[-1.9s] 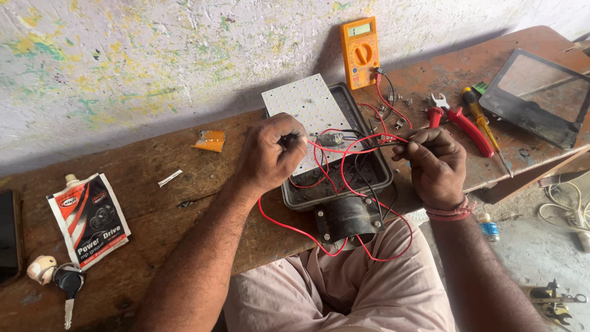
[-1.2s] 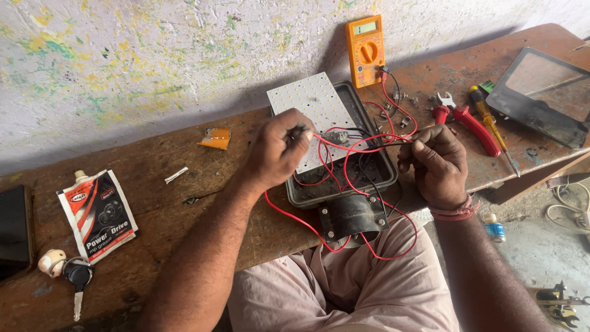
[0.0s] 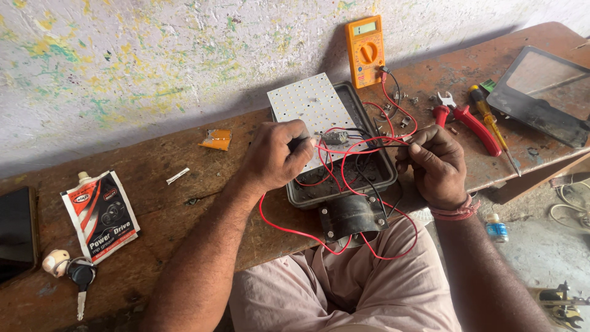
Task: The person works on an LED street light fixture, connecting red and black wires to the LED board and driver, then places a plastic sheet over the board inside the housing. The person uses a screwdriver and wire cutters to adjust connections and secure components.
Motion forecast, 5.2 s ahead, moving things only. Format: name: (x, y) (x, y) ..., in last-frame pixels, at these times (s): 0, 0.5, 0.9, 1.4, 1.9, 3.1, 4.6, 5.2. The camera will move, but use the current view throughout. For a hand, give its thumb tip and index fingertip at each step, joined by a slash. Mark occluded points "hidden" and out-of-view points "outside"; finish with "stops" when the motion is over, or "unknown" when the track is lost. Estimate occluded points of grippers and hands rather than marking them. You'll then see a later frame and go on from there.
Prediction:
yellow tester screwdriver: (490, 123) (490, 123) (490, 123) (490, 123) hidden (486, 121) (456, 89) (441, 92)
long red wire: (277, 227) (272, 233) (272, 239) (272, 243) (272, 233) (259, 222) (271, 213) (277, 215)
black wire: (376, 148) (374, 147) (370, 145) (366, 155) (362, 164) stops
left hand: (313, 141)/(302, 146) (313, 151)/(299, 155) (315, 147)/(303, 150) (304, 137)/(303, 131) (300, 131)/(300, 126) (283, 118)/(277, 113) (299, 120)/(298, 105) (310, 101)/(311, 102)
right hand: (415, 147)/(416, 147) (414, 149)/(417, 148) (438, 122)/(427, 130) (350, 157)/(349, 148) (461, 79)/(466, 77) (501, 156)/(509, 140) (439, 132)/(438, 126) (433, 132)/(429, 127)

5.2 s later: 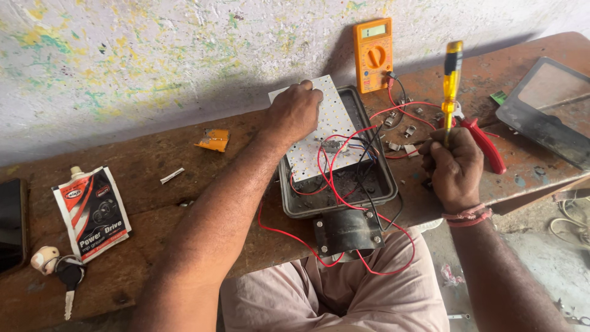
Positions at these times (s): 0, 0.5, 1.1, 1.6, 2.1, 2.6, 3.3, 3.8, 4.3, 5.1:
yellow tester screwdriver: (449, 103) (448, 103) (449, 107) (456, 105) (466, 104) (499, 101) (483, 107) (434, 123) (439, 136) (439, 136)
long red wire: (267, 229) (267, 233) (260, 256) stops
long red wire: (409, 262) (409, 262) (410, 261) (409, 258) (425, 213) (431, 222) (435, 243) (429, 254) stops
left hand: (312, 105)/(313, 105) (258, 132)/(253, 133) (323, 161)/(320, 142) (370, 136)/(354, 136) (423, 134)/(453, 79) (426, 99)/(440, 90) (379, 103)/(408, 59) (261, 114)/(256, 90) (275, 127)/(270, 117) (279, 137)/(269, 123)
right hand: (438, 145)/(434, 139) (436, 146)/(433, 139) (438, 145)/(434, 139) (441, 142)/(438, 137) (446, 142)/(441, 137) (469, 135)/(462, 137) (464, 147)/(472, 118) (440, 145)/(444, 133) (424, 189)/(426, 175) (423, 191)/(432, 181)

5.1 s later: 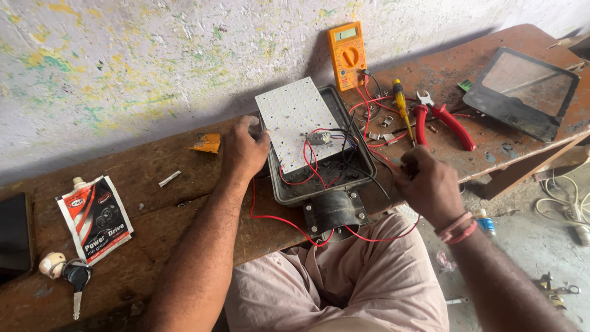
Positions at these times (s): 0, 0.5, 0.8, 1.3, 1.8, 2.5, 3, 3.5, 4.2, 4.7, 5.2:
white LED board: (300, 123) (300, 123) (297, 122) (297, 123) (296, 123) (290, 124) (292, 122) (294, 122) (288, 132) stops
long red wire: (259, 217) (259, 217) (259, 217) (259, 217) (259, 217) (259, 217) (259, 217) (259, 217) (244, 222) (244, 227) (432, 110)
long red wire: (412, 228) (416, 220) (411, 227) (414, 225) (417, 221) (382, 207) (392, 205) (392, 205) (392, 205) (396, 201) (400, 207)
left hand: (266, 134)/(256, 123) (272, 137)/(255, 122) (272, 139)/(264, 135) (275, 146)/(273, 152) (278, 145)/(279, 152) (280, 146)/(276, 157) (280, 146)/(276, 158) (278, 144)/(277, 157) (248, 114)/(231, 122) (254, 49)/(265, 69) outside
right hand: (400, 170)/(407, 160) (430, 149)/(438, 137) (406, 182)/(413, 171) (412, 176)/(421, 162) (415, 159)/(423, 145) (319, 112)/(317, 106) (399, 116)/(405, 112) (402, 146)/(403, 142) (407, 141)/(395, 141) (405, 153)/(398, 143) (401, 112)/(383, 118)

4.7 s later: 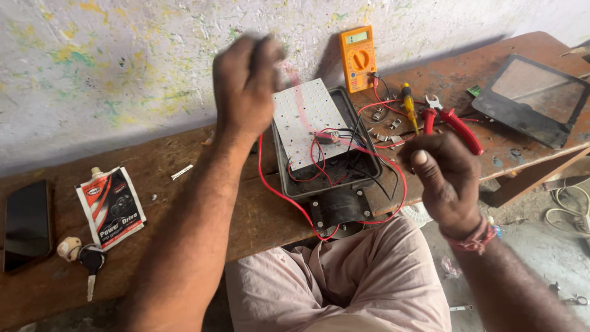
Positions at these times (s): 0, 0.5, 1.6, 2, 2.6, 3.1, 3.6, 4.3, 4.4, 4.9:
long red wire: (266, 184) (432, 95) (379, 181) (384, 201) (428, 203) (387, 194) (402, 200) (382, 203) stops
long red wire: (402, 201) (405, 208) (380, 245) (405, 243) (390, 243) (403, 214) (412, 228) (407, 249) stops
left hand: (272, 48)/(281, 67) outside/(448, 6) (412, 96)/(405, 120) (432, 89)/(431, 107) (442, 136)/(429, 155) (512, 129)/(483, 144) (390, 111)/(382, 83) (294, 142)/(294, 148) (292, 141)/(295, 146) (285, 134)/(279, 160)
right hand: (412, 153)/(406, 144) (409, 112)/(392, 118) (429, 135)/(421, 93) (418, 153)/(411, 149) (464, 121)/(450, 145) (497, 167)/(475, 116) (451, 153)/(442, 157) (383, 156)/(386, 154) (383, 157)/(386, 157) (388, 155)/(392, 146)

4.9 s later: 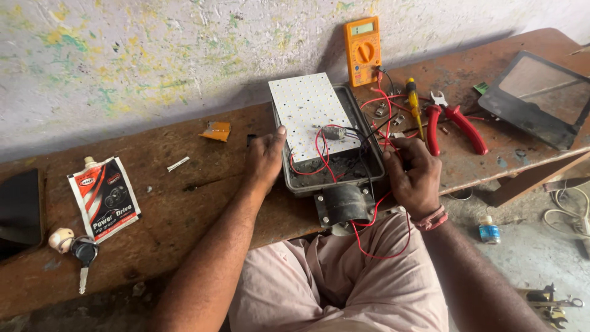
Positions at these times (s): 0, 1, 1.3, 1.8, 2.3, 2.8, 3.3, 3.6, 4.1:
white LED board: (311, 115) (309, 124) (308, 126) (306, 127) (304, 123) (306, 114) (300, 107) stops
long red wire: (381, 200) (378, 206) (378, 206) (378, 206) (379, 204) (384, 187) (377, 185) stops
long red wire: (406, 247) (400, 252) (400, 254) (398, 252) (393, 246) (375, 228) (362, 209) stops
left hand: (282, 130)/(276, 156) (283, 130)/(279, 152) (283, 130)/(282, 152) (282, 129)/(281, 150) (285, 130)/(283, 150) (289, 133)/(291, 145) (289, 140)/(289, 144) (290, 139)/(292, 144) (292, 140)/(295, 145)
right hand: (389, 154)/(394, 144) (389, 158)/(396, 146) (388, 160)/(395, 148) (387, 159)/(395, 148) (389, 152)/(392, 150) (407, 144)/(399, 140) (321, 100)/(329, 89) (332, 137)/(323, 114) (343, 143)/(332, 129)

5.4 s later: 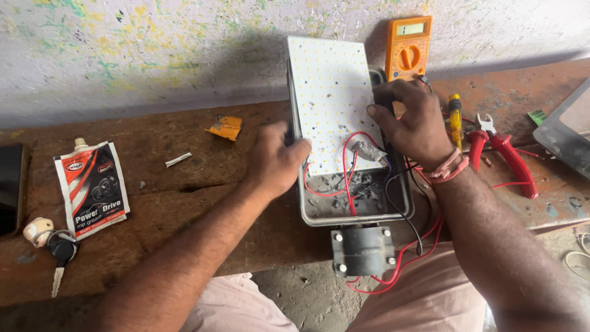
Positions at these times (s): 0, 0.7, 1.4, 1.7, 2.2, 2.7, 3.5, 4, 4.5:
grey street light housing: (350, 166) (330, 161) (377, 148) (386, 151) (389, 163) (387, 169) (379, 159) (377, 154) (370, 150)
white LED board: (335, 104) (391, 63) hidden hidden hidden hidden hidden hidden hidden
small grey LED driver: (365, 150) (344, 159) hidden hidden hidden hidden hidden hidden hidden
left hand: (307, 143)/(307, 144) (363, 117)/(345, 95) (407, 154)/(379, 131) (425, 199)/(381, 117) (376, 263)/(345, 166) (354, 291)/(307, 189) (321, 243)/(293, 185) (305, 230)/(291, 181) (298, 223)/(288, 180)
right hand: (372, 112)/(375, 97) (370, 114)/(386, 98) (405, 95)/(440, 43) (413, 93)/(434, 58) (417, 93)/(426, 78) (428, 93)/(434, 84) (430, 78)/(439, 76) (443, 83)/(441, 79) (427, 88)/(435, 79)

